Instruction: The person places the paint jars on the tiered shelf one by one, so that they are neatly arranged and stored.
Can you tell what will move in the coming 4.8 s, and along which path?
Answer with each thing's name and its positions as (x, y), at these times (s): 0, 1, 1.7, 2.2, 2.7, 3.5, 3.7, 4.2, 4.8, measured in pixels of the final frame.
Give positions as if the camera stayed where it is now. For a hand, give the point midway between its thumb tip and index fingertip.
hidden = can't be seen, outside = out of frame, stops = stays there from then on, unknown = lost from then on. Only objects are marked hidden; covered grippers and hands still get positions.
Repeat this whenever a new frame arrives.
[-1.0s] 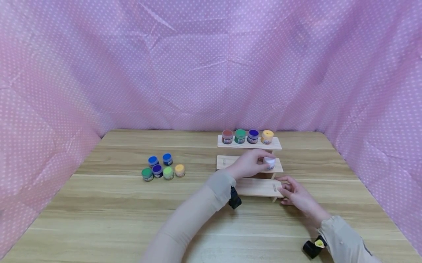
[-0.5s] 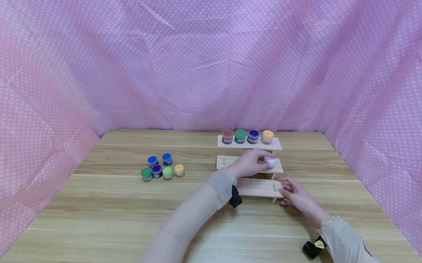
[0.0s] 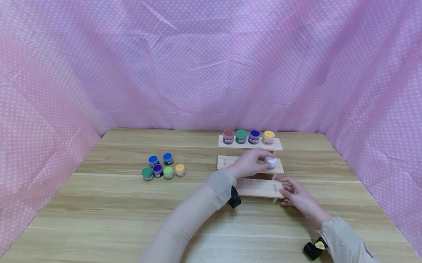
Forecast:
left hand: (273, 162) (273, 162) (272, 160) (265, 155) (237, 153) (203, 158) (196, 160) (183, 161) (179, 165)

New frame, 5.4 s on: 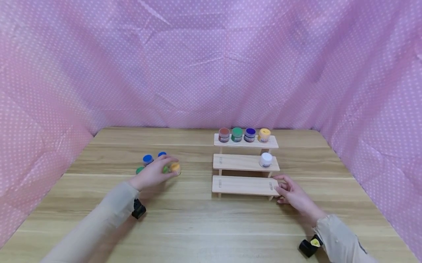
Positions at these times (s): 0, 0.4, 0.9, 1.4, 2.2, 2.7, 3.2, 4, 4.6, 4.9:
yellow-orange paint jar: (175, 169) (175, 169) (175, 169) (176, 169) (177, 167) (176, 160) (184, 159) (201, 160) (218, 159) (227, 158)
left hand: (175, 168) (175, 169) (175, 170) (176, 170) (178, 167) (177, 160) (185, 159) (202, 159) (219, 159) (228, 158)

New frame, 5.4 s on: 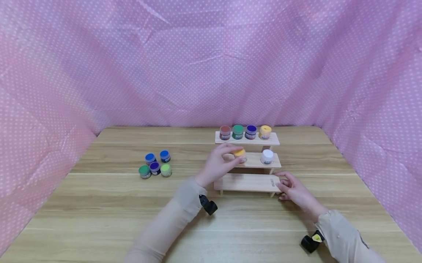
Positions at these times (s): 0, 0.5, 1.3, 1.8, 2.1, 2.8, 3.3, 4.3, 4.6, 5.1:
yellow-orange paint jar: (240, 156) (247, 156) (253, 157) stops
left hand: (243, 155) (251, 156) (257, 157) (257, 157) (257, 156) (257, 156) (257, 156) (238, 157) (224, 163) (198, 165)

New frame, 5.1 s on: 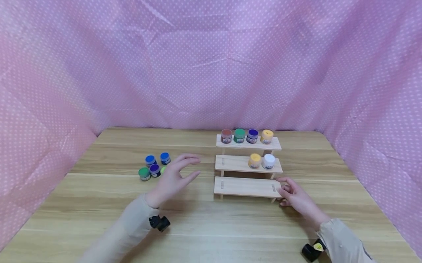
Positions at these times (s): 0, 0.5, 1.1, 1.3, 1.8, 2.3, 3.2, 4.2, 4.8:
lime green paint jar: (164, 172) (164, 172) (164, 172) (164, 172) (164, 172) (166, 172) (167, 172) (169, 174) (173, 177)
left hand: (199, 169) (176, 170) (161, 173) (159, 173) (163, 169) (163, 172) (165, 173) (169, 176) (173, 179)

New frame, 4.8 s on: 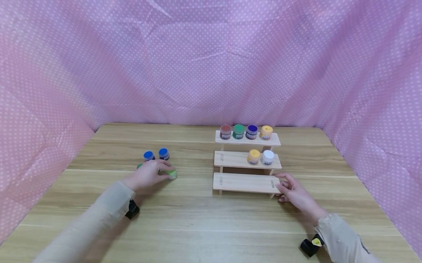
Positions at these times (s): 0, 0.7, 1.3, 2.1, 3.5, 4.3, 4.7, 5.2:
lime green paint jar: (171, 174) (172, 175) (173, 174) (181, 165) (213, 161) (232, 156) (237, 156) (239, 156)
left hand: (171, 175) (171, 177) (172, 176) (180, 164) (212, 162) (232, 155) (238, 156) (241, 155)

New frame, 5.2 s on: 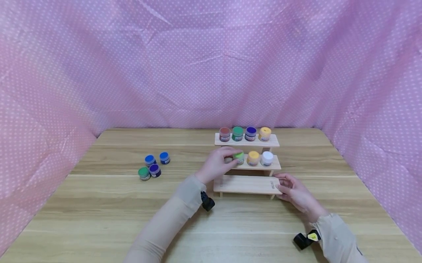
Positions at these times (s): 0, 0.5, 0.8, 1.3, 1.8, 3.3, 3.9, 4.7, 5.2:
left hand: (240, 157) (241, 157) (240, 157) (239, 157) (239, 157) (183, 162) (155, 164) (152, 169) (152, 170)

